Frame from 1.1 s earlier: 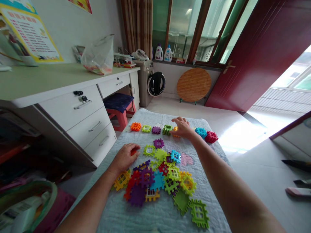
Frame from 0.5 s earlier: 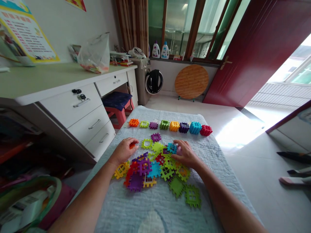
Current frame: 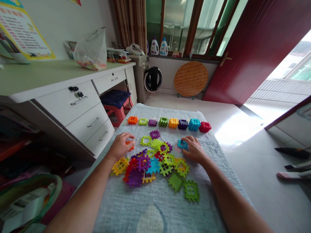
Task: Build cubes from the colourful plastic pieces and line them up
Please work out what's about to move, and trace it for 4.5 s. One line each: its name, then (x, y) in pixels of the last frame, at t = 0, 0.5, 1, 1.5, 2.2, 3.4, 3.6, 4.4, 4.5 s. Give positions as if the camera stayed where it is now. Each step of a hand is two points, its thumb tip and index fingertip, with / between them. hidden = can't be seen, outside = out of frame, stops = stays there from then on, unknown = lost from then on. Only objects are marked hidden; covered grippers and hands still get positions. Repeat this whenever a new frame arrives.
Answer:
light blue window tile: (183, 144) (180, 143) (180, 143) (180, 143) (183, 146) (181, 145) (193, 126) (195, 122) (195, 122)
light blue solid tile: (154, 166) (153, 168) (170, 151) (171, 150) (182, 143) (181, 143) (193, 124) (196, 120) (196, 120)
orange solid tile: (130, 145) (130, 145) (136, 148) stops
right hand: (185, 149)/(181, 141) (153, 180)/(148, 165) (172, 149)/(170, 145) (172, 156)/(170, 146) (182, 148)/(182, 140) (181, 150)/(182, 140) (192, 132)/(191, 123) (199, 123)/(195, 114) (199, 122)/(197, 113)

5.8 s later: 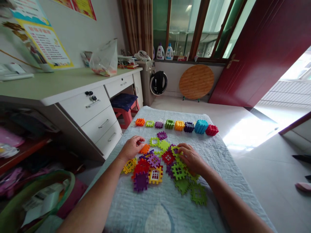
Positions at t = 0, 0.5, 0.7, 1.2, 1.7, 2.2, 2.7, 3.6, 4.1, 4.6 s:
lime open frame tile: (176, 151) (188, 149) stops
lime window tile: (154, 142) (154, 142) (154, 142) (154, 142) (153, 140) (152, 139) (156, 138) (162, 143) (149, 123) (152, 122)
lime solid tile: (164, 146) (164, 146) (164, 146) (164, 146) (164, 146) (164, 146) (164, 146) (163, 145) (149, 124) (152, 124)
right hand: (181, 155)/(177, 155) (192, 145)/(189, 147) (192, 147)/(190, 142) (186, 152)/(187, 142) (191, 149)/(189, 142) (193, 148)/(192, 142) stops

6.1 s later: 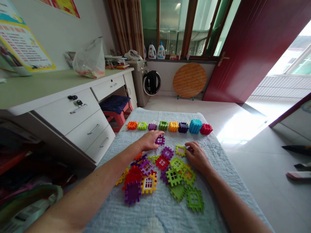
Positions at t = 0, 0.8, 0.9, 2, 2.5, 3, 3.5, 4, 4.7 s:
purple window tile: (160, 140) (164, 147) (164, 147) (164, 147) (164, 146) (160, 142) (158, 144) (155, 141) (157, 141)
purple window tile: (167, 153) (168, 152) (168, 152) (174, 151) (175, 150) (174, 150) (169, 150) (170, 150) (158, 143)
left hand: (158, 145)/(165, 135) (158, 167)/(160, 164) (158, 167)/(161, 164) (161, 169)/(164, 166) (163, 152)/(166, 144) (160, 142)/(165, 136) (157, 150)/(161, 141) (169, 157)/(169, 149) (156, 147)/(157, 136)
right hand: (187, 150)/(185, 146) (169, 158)/(169, 149) (168, 159)/(168, 148) (177, 151)/(177, 145) (179, 151)/(177, 147) (177, 155)/(174, 148) (175, 154)/(170, 147) (187, 146)/(184, 143) (188, 146)/(185, 143)

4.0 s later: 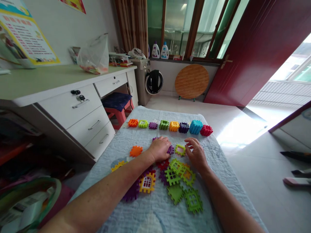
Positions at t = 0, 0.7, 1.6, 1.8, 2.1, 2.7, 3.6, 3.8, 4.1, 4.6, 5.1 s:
purple window tile: (155, 139) (158, 139) (154, 128) (153, 122) (155, 122) (155, 123) stops
purple window tile: (170, 150) (158, 141) (154, 130) (154, 124) (155, 124) (155, 125) stops
yellow tile with white window: (147, 182) (147, 182) (147, 182) (147, 182) (147, 182) (147, 182) (147, 182) (151, 181) (159, 179) (158, 180) (167, 157)
purple arched window tile: (145, 166) (145, 166) (145, 166) (145, 166) (145, 166) (145, 166) (145, 166) (151, 169) (163, 165) hidden hidden
left hand: (169, 156)/(169, 148) (156, 145)/(158, 135) (153, 135)/(155, 128) (151, 126)/(153, 121) (153, 128)/(156, 123) (153, 129)/(156, 121) (140, 185)/(145, 160) (145, 180)/(155, 165) (155, 166)/(165, 156) (137, 154)/(143, 151) (128, 150)/(132, 147)
right hand: (187, 146)/(184, 143) (189, 146)/(186, 143) (189, 146)/(186, 143) (189, 147)/(186, 143) (189, 147)/(185, 143) (189, 147)/(186, 143) (184, 150)/(183, 146) (184, 150)/(183, 146) (184, 150)/(183, 145) (159, 197)/(151, 169) (174, 158)/(171, 154)

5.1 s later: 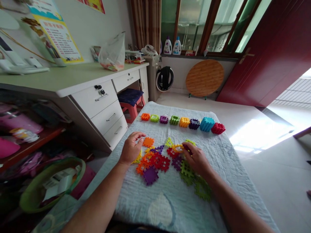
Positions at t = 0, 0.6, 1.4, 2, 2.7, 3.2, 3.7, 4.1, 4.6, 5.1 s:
orange solid tile: (148, 142) (148, 142) (148, 142) (149, 143) (149, 142) (146, 132) (145, 113) stops
orange frame tile: (146, 159) (146, 160) (150, 140) (149, 142) (149, 141) (146, 131) (145, 112) stops
left hand: (142, 139)/(146, 137) (142, 172)/(151, 161) (149, 140)/(153, 139) (145, 146)/(154, 137) (146, 146)/(153, 140) (145, 137)/(149, 130) (143, 116)/(146, 111) (143, 118)/(148, 113) (143, 119)/(149, 113) (159, 135)/(162, 125)
right hand: (184, 150)/(181, 146) (189, 147)/(186, 141) (189, 146)/(186, 141) (189, 146)/(186, 141) (189, 146)/(186, 141) (196, 143)/(195, 137) (199, 143)/(198, 137) (200, 142)/(199, 136) (200, 142)/(198, 137) (197, 144)/(195, 141)

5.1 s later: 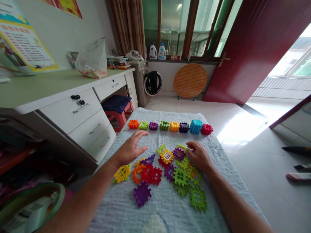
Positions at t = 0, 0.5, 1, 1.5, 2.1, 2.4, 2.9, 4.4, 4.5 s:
purple arched window tile: (179, 153) (181, 151) (185, 148) (184, 147) (184, 147) (184, 147) (184, 147) (192, 146) (192, 146)
purple solid tile: (142, 194) (143, 195) (148, 185) (152, 156) stops
purple lattice tile: (170, 172) (170, 172) (170, 172) (170, 172) (171, 170) (175, 161) (189, 144) (192, 144) (192, 144)
left hand: (147, 146)/(150, 134) (140, 212)/(151, 185) (146, 182)/(156, 174) (157, 158)/(157, 155) (147, 152)/(149, 150) (144, 150)/(147, 148) stops
right hand: (188, 149)/(186, 146) (180, 155)/(179, 151) (189, 147)/(190, 142) (188, 148)/(188, 143) (170, 180)/(173, 168) (175, 168)/(175, 155) (185, 147)/(189, 140) (190, 149)/(192, 140) (190, 149)/(192, 142)

